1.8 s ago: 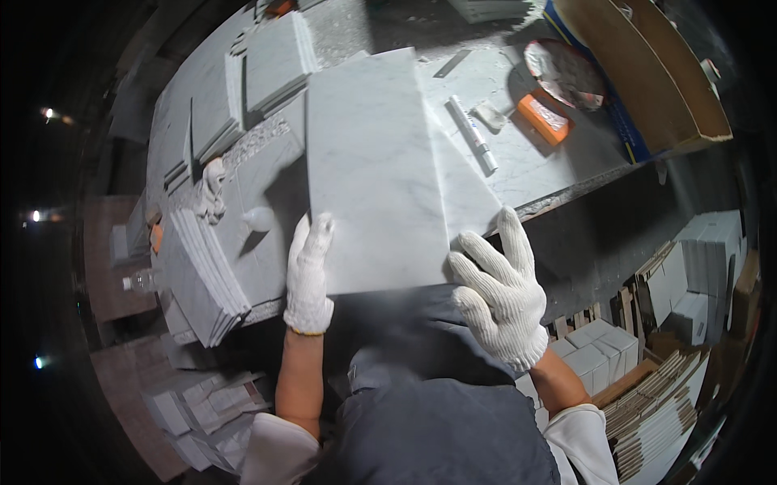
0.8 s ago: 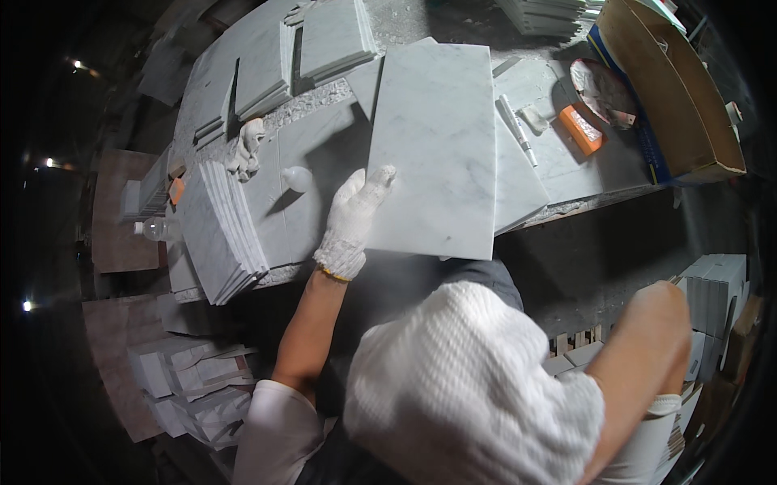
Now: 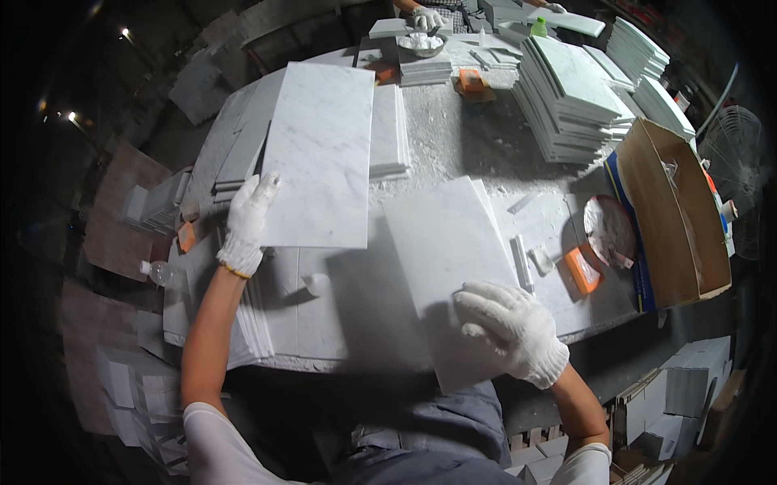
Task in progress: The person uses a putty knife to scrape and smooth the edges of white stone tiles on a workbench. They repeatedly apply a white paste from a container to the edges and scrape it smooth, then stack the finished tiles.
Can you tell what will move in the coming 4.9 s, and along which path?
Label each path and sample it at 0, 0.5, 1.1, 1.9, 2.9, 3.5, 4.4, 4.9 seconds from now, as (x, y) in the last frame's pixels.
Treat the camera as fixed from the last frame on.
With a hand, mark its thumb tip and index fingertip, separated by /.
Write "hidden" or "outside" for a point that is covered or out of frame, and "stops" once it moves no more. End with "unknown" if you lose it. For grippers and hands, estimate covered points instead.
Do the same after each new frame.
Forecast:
white marble tile: (318, 154) (377, 134) (444, 125) (437, 129) (438, 130) (407, 106) (300, 143) (293, 140)
left hand: (268, 176)/(278, 177) (343, 139)/(351, 148) (360, 140)/(347, 127) (354, 142)/(344, 135) (414, 169)/(415, 155) (279, 178)/(276, 171) (275, 160)/(271, 165) (337, 171)/(334, 161)
right hand: (466, 326)/(463, 296) (427, 134)/(444, 130) (460, 110)/(465, 122) (453, 113)/(458, 123) (464, 118)/(466, 131) (435, 90)/(426, 100) (317, 118)/(328, 118) (391, 149)/(391, 140)

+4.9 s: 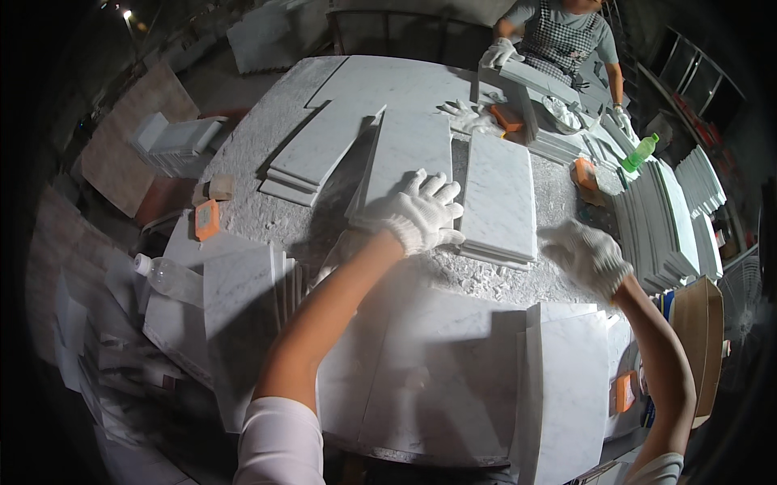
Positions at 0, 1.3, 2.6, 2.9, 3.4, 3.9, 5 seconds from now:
left hand: (453, 230)/(449, 213) (575, 467)/(600, 425) outside outside outside (514, 458)/(513, 440) (522, 437)/(532, 415)
right hand: (551, 251)/(547, 237) (584, 460)/(583, 447) (545, 476)/(565, 439) (546, 369)/(561, 327) (553, 430)/(573, 385) (614, 462)/(592, 461) (598, 438)/(582, 433)

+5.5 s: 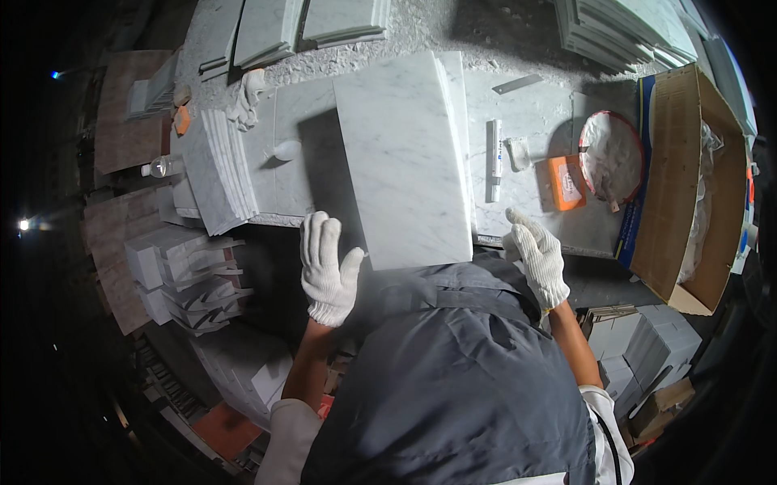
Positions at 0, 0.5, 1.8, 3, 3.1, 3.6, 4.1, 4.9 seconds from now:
white marker pen: (495, 160) (495, 160) (508, 142) (528, 303) (481, 300) (442, 282) (437, 276) (469, 289)
left hand: (369, 253)/(343, 224) (393, 286)/(393, 266) (359, 256)/(334, 230) (386, 301)/(392, 303) (392, 298)/(391, 290) (398, 285)/(389, 265) (398, 283)/(388, 265) (411, 284)/(397, 261)
right hand: (514, 226)/(510, 214) (498, 224)/(495, 210) (500, 165)/(523, 146) (480, 294)/(485, 274) (446, 299)/(452, 270) (408, 278)/(406, 251) (407, 274)/(408, 250) (441, 288)/(438, 262)

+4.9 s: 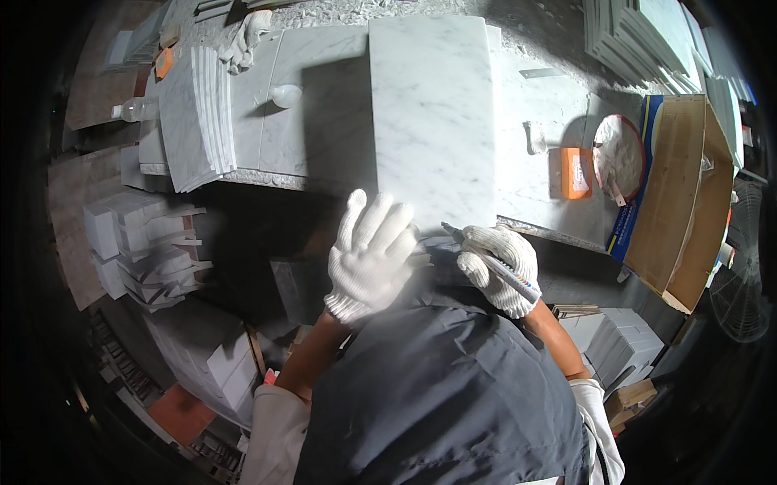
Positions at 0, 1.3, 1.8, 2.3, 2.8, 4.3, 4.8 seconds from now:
white marble tile: (433, 124) (433, 124) (433, 124) (433, 124) (433, 124) (410, 117) (479, 92)
white marker pen: (495, 264) (495, 252) (518, 256) (542, 220) (564, 120) (555, 90) (555, 90)
left hand: (423, 257)/(410, 229) (421, 256)/(411, 232) (422, 248)/(411, 215) (469, 236)/(459, 198) (489, 144)/(489, 105) (337, 107)/(340, 105) (412, 109)/(396, 68)
right hand: (459, 263)/(460, 233) (454, 257)/(459, 230) (472, 269)/(468, 238) (499, 228)/(486, 210) (545, 121)/(551, 118) (459, 162)/(480, 117) (534, 211)/(521, 160)

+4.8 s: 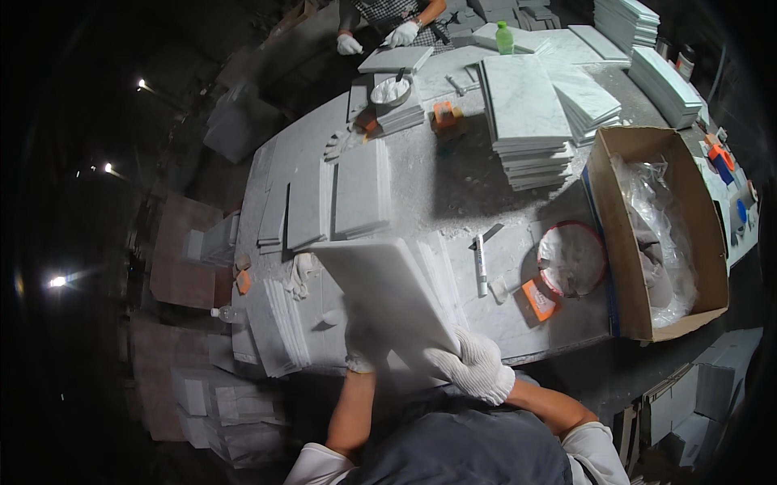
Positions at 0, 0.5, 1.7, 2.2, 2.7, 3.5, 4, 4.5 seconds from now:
white marble tile: (395, 306) (464, 311) (526, 335) (523, 333) (516, 326) (514, 305) (502, 335) (491, 350)
left hand: (387, 318)/(373, 297) (457, 321)/(447, 296) (517, 298)/(506, 286) (509, 293)/(505, 277) (503, 281)/(489, 257) (527, 299)/(488, 274) (509, 316)/(474, 300) (496, 336)/(474, 324)
right hand: (426, 356)/(422, 331) (486, 366)/(487, 340) (540, 352)/(539, 342) (535, 349)/(536, 343) (524, 338)/(526, 331) (524, 328)/(528, 327) (512, 365)/(517, 348) (499, 377)/(511, 374)

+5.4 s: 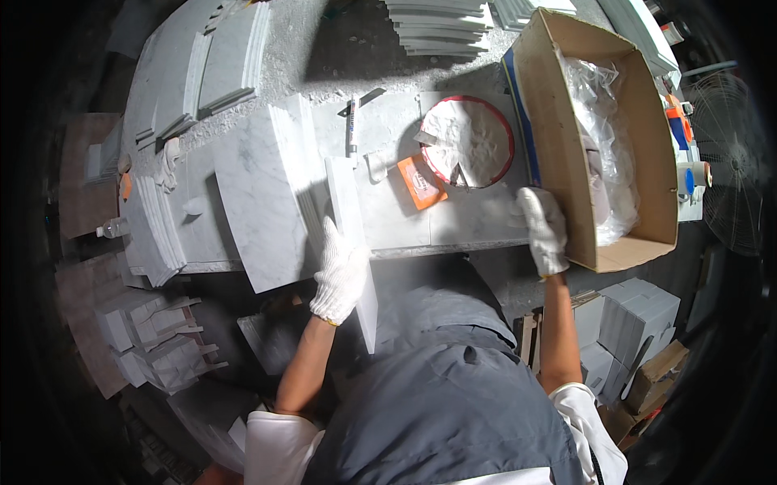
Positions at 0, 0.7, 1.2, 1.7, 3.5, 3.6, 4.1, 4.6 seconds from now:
white marble tile: (352, 249) (381, 249) (366, 259) (382, 248) (376, 251) stops
metal putty knife blade: (459, 175) (468, 175) (470, 163) (463, 168) (420, 192) (419, 192) (408, 191) (399, 215)
left hand: (363, 247)/(330, 217) (391, 251)/(371, 202) (378, 277)/(351, 233) (392, 276)/(370, 231) (380, 273)/(360, 230) stops
right hand: (519, 204)/(520, 188) (477, 182)/(481, 169) (489, 173)/(491, 164) (477, 172)/(479, 165) (444, 201)/(443, 186) (444, 201)/(442, 186) (437, 199)/(433, 192) (424, 213)/(423, 210)

